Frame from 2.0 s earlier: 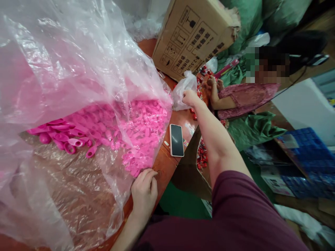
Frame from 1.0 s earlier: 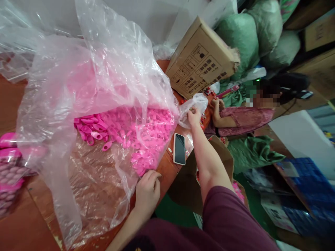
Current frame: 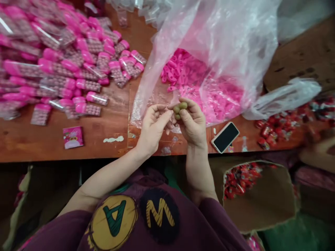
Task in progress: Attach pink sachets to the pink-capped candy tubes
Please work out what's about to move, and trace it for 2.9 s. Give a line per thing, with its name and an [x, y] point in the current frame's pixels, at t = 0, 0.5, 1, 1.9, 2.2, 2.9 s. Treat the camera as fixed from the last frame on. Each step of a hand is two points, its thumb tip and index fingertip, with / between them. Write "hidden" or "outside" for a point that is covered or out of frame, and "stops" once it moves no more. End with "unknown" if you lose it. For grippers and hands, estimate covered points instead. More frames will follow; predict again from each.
small green fruit: [177, 109] [116, 118] [81, 123] outside outside outside
small green fruits: [183, 106] [124, 113] [91, 124] [35, 141] [15, 147] [33, 140]
left hand: [172, 109]/[167, 108] [117, 117]/[108, 113] [75, 121]/[74, 118] outside outside [1, 157]/outside
right hand: [182, 109]/[180, 98] [124, 119]/[117, 107] [87, 130]/[86, 122] outside outside [12, 146]/[8, 150]

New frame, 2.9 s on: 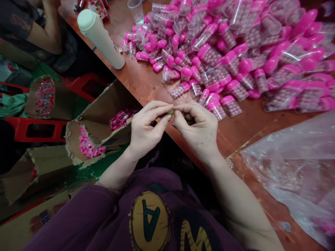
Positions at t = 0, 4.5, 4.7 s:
left hand: [173, 116]/[180, 108] [186, 127]/[187, 122] [189, 128]/[190, 119]
right hand: [176, 111]/[171, 111] outside [294, 240]/outside

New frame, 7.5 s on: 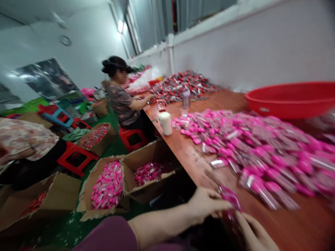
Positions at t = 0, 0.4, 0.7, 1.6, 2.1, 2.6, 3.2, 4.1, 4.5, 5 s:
pink printed sachet: [229, 198] [218, 197] [219, 194] [215, 191] [216, 194] [218, 196] [222, 200] [221, 202] [220, 201] [224, 203]
pink-capped candy tube: [260, 197] [260, 197] [259, 197] [247, 228] [245, 232] [233, 226] [227, 224] [228, 224] [227, 222] [231, 222]
left hand: [236, 201]/[226, 205] [218, 195]/[210, 195] [220, 192]/[211, 193] [215, 188]/[210, 193] [217, 190]/[212, 195] [217, 192]/[213, 199] [229, 208]/[223, 212] [232, 215]/[229, 220] [232, 215]/[228, 219] [236, 224]/[234, 227]
right hand: [230, 209]/[232, 212] [267, 222]/[259, 210] [257, 199]/[260, 187] [260, 228]/[239, 223] [256, 234]/[236, 221] [247, 230]/[233, 216] [233, 227]/[235, 215] [232, 231]/[240, 217] [230, 230]/[237, 217] [232, 230]/[239, 219]

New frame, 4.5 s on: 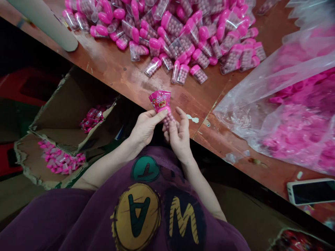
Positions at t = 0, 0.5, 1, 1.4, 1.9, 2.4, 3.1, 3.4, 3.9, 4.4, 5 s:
pink printed sachet: [160, 102] [163, 102] [160, 104] [159, 106] [163, 108] [193, 105] [201, 96] stops
pink printed sachet: [166, 95] [166, 95] [166, 95] [166, 95] [166, 95] [166, 95] [163, 91] [160, 84] [157, 77] [171, 91] [178, 109]
pink-capped candy tube: [167, 117] [170, 115] [166, 119] [167, 120] [168, 119] [194, 110] [201, 97] stops
pink-capped candy tube: [183, 74] [183, 74] [183, 74] [183, 74] [183, 74] [183, 74] [183, 74] [183, 74] [185, 73] [191, 101] [196, 110]
left hand: [170, 109]/[169, 113] [173, 115]/[173, 117] [169, 108]/[168, 114] [170, 108]/[168, 115] [175, 111]/[171, 122] [175, 116]/[176, 121] [161, 98]/[158, 109] [164, 93]/[155, 105] [161, 85]/[152, 98] [176, 98]/[169, 107] [179, 108]/[172, 118]
right hand: [170, 121]/[175, 108] [172, 120]/[176, 109] [167, 123]/[173, 110] [169, 121]/[172, 110] [174, 120]/[175, 110] [196, 113]/[201, 103] [169, 107]/[165, 102] [182, 97]/[177, 86] [182, 77]/[185, 65] [179, 100]/[185, 96] [179, 108]/[188, 102]

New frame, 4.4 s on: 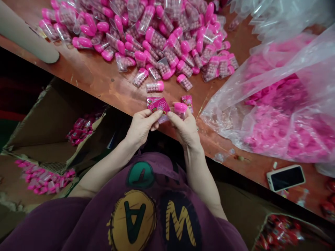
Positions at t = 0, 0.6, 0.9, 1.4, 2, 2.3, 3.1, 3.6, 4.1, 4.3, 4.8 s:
pink printed sachet: [160, 108] [166, 123] [163, 121] [156, 116] [155, 121] [162, 122] [161, 119] [163, 123] [178, 113] [177, 112] hidden
pink-capped candy tube: [180, 110] [184, 119] [186, 125] [174, 127] [167, 127] [168, 128] [167, 128] [166, 125] [180, 115] [178, 114] hidden
left hand: [165, 109]/[160, 117] [169, 118]/[163, 127] [162, 116]/[158, 122] [157, 111]/[152, 120] [165, 118]/[162, 126] [170, 120]/[167, 126] [169, 118]/[166, 125] [172, 127]/[169, 133] [169, 122]/[171, 128] [155, 115]/[159, 113] [154, 114]/[160, 111]
right hand: [168, 111]/[173, 105] [169, 118]/[177, 111] [200, 113]/[174, 114] [175, 124]/[178, 115] [164, 128]/[175, 120] [168, 125]/[173, 124] [167, 131]/[173, 118] [171, 130]/[173, 119] [179, 122]/[185, 111] [181, 105]/[183, 97] [159, 89]/[156, 83]

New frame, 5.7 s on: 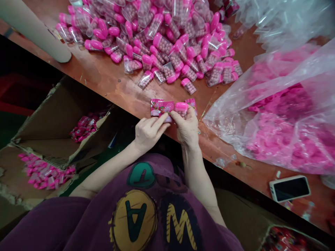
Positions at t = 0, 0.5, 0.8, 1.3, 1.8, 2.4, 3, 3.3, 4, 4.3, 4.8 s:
pink printed sachet: [166, 110] [160, 113] [146, 108] [158, 114] [160, 112] [160, 112] [159, 113] [161, 116] [158, 115] [156, 114] [159, 114]
pink-capped candy tube: [181, 109] [177, 105] [170, 98] [175, 112] [178, 122] [174, 125] [174, 128] [169, 129] [168, 129] [166, 127] [165, 128]
left hand: [167, 124]/[166, 114] [164, 109]/[157, 116] [149, 101]/[142, 111] [164, 108]/[158, 115] [158, 108]/[152, 116] [159, 110]/[154, 116] [159, 110]/[154, 119] [160, 111]/[156, 119] [171, 120]/[165, 125] [167, 118]/[163, 123] [167, 118]/[165, 125]
right hand: [170, 111]/[178, 107] [169, 106]/[174, 100] [168, 100]/[168, 94] [163, 112]/[170, 107] [188, 113]/[174, 119] [176, 124]/[181, 117] [170, 128]/[178, 120] [169, 130]/[176, 122] [167, 131]/[176, 121] [169, 133]/[170, 124] [165, 134]/[170, 123]

